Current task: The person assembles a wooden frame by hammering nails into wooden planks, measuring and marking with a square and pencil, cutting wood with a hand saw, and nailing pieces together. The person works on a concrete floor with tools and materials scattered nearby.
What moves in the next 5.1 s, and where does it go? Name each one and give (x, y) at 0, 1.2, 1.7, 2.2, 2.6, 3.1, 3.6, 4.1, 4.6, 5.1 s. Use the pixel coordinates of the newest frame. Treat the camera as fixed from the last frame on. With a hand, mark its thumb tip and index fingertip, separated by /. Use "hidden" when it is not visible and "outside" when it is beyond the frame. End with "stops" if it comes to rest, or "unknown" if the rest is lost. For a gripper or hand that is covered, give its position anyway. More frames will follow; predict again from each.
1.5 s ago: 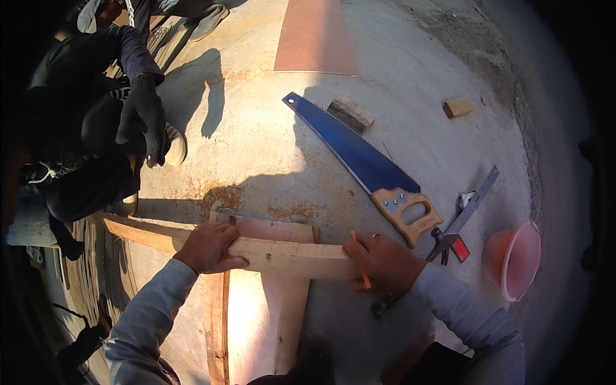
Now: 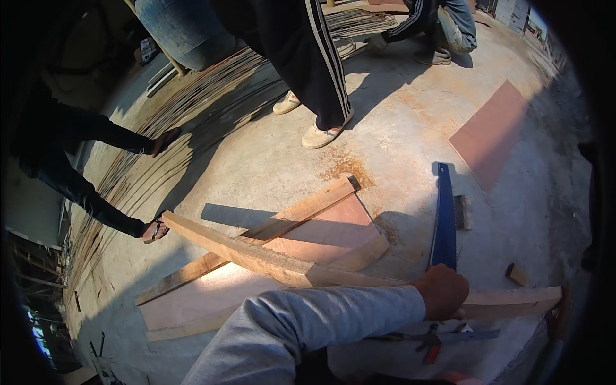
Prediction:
long wooden plank: (322, 276) (249, 302) (227, 295) (229, 288) (227, 265) (226, 276) (223, 294) (223, 294) (225, 293) (229, 288)
orange pencil: hidden (322, 202) (276, 225) (398, 250) (458, 358) (458, 347) (397, 331) (281, 280) (282, 264) (279, 260)
metal try square with red handle: (456, 338) (456, 338) (456, 338) (456, 338) (456, 338) (463, 338) (443, 273) (232, 247) (244, 241) (241, 241)
left hand: (453, 316)/(447, 297) (249, 338)/(231, 329) (226, 335)/(211, 329) (221, 297)/(206, 279) (225, 277)/(210, 264) (226, 278)/(216, 265) (334, 320)/(335, 281) (258, 290)/(256, 295) (244, 251)/(247, 251) (243, 246)/(249, 250)
right hand: (552, 317)/(564, 289) (327, 207)/(309, 192) (275, 233)/(261, 215) (390, 250)/(385, 245) (452, 350)/(447, 356) (451, 342)/(449, 345) (414, 311)/(414, 258) (261, 275)/(260, 271) (265, 265)/(267, 269) (262, 263)/(266, 268)

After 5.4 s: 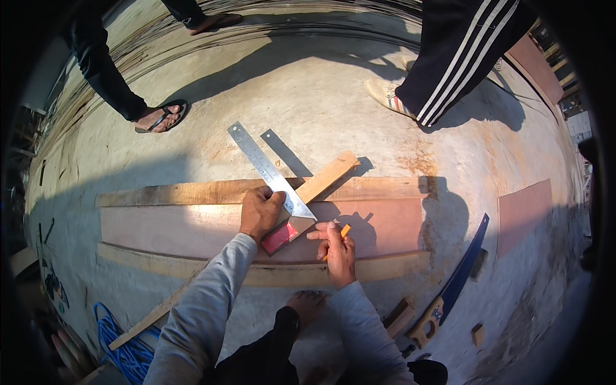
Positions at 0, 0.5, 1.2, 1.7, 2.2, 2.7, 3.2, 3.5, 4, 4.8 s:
long wooden plank: (241, 245) (238, 249) (227, 253) (232, 252) (249, 260) (272, 247) (275, 251) (272, 253) (271, 249) (268, 256)
orange pencil: (344, 232) (328, 208) (318, 198) (314, 246) (321, 257) stops
metal try square with red handle: (276, 182) (276, 180) (277, 180) (277, 184) (282, 202) stops
left hand: (280, 193)/(281, 197) (281, 193)/(281, 198) (282, 193)/(281, 197) (281, 198)/(277, 195) (289, 217)/(281, 215) (293, 216)/(281, 214) (293, 212)/(282, 213) (288, 211)/(279, 212) stops
right hand: (332, 220)/(320, 231) (318, 208)/(320, 203) (310, 203)/(311, 201) (312, 231)/(306, 236) (312, 248)/(308, 248) (314, 248)/(311, 246) stops

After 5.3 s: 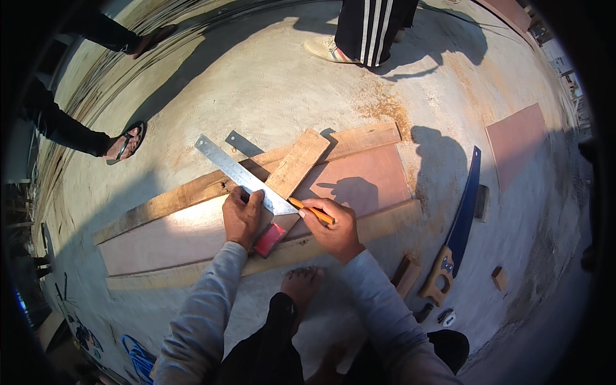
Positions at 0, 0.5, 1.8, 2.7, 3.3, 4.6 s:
long wooden plank: (250, 241) (242, 242) (242, 231) (201, 239) (191, 247) (195, 230)
orange pencil: (312, 211) (284, 194) (455, 309) hidden hidden hidden
metal try square with red handle: (252, 185) (250, 182) (484, 284) (478, 285) stops
blue hand saw with wooden handle: (460, 228) (460, 228) (460, 228) (461, 230) (459, 237) (224, 101)
left hand: (259, 193)/(251, 198) (260, 193)/(256, 196) (272, 216)/(252, 186) (243, 200)/(217, 176) (238, 187)/(213, 171) (220, 176)/(220, 176)
right hand: (306, 216)/(308, 208) (281, 199)/(282, 194) (480, 297)/(476, 297) (431, 292)/(442, 281) (427, 298)/(436, 288) (356, 270)/(358, 243)

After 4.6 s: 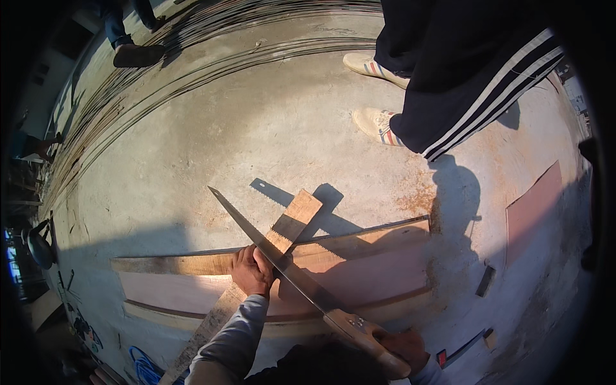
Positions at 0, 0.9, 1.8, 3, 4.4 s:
blue hand saw with wooden handle: (300, 281) (293, 282) (292, 283) (286, 277) (320, 307)
left hand: (257, 250)/(255, 246) (258, 239)/(256, 244) (258, 237)/(250, 238) (257, 238)/(248, 239) (251, 240)/(249, 241)
right hand: (373, 364)/(378, 347) (358, 348)/(357, 338) (357, 354)/(360, 343) (354, 350)/(358, 340) (366, 362)/(370, 353)

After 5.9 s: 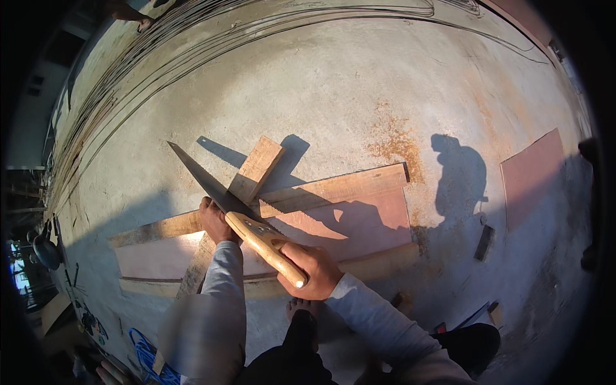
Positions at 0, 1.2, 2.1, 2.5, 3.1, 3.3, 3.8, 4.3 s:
blue hand saw with wooden handle: (229, 205) (217, 192) (240, 214) (242, 213) (275, 242) (225, 201) (272, 242) (289, 255)
right hand: (297, 284)/(297, 267) (279, 271)/(283, 256) (298, 290)/(301, 272) (303, 290)/(310, 278) (330, 311)/(332, 296) (291, 278)/(293, 261) (326, 312)/(331, 299) (335, 318)/(336, 299)

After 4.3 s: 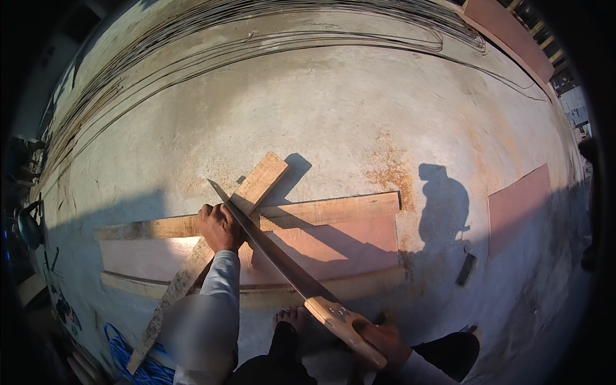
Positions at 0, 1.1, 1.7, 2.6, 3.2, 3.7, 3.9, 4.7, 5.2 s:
long wooden plank: (195, 263) (191, 268) (196, 262) (192, 267) (193, 266) (189, 270) (187, 273) (183, 281) (240, 272)
blue hand saw with wooden handle: (287, 269) (251, 232) (277, 252) (230, 209) (285, 258) (285, 262) (248, 226) (373, 290) (462, 261)
short wooden offcut: hidden hidden hidden hidden hidden hidden hidden (253, 177) (278, 164)
left hand: (225, 210)/(223, 211) (224, 206)/(222, 208) (223, 209)/(222, 208) (220, 206)/(218, 207) (222, 206)/(221, 206) (220, 207)/(220, 211) (217, 205)/(216, 208) (213, 192)/(213, 193) (281, 154)/(278, 150)
right hand: (327, 331)/(329, 314) (303, 300)/(307, 290) (327, 317)/(331, 307) (293, 289)/(297, 277) (326, 319)/(329, 303) (328, 321)/(329, 310) (312, 305)/(309, 293) (444, 362)/(453, 349) (455, 326)/(458, 318)

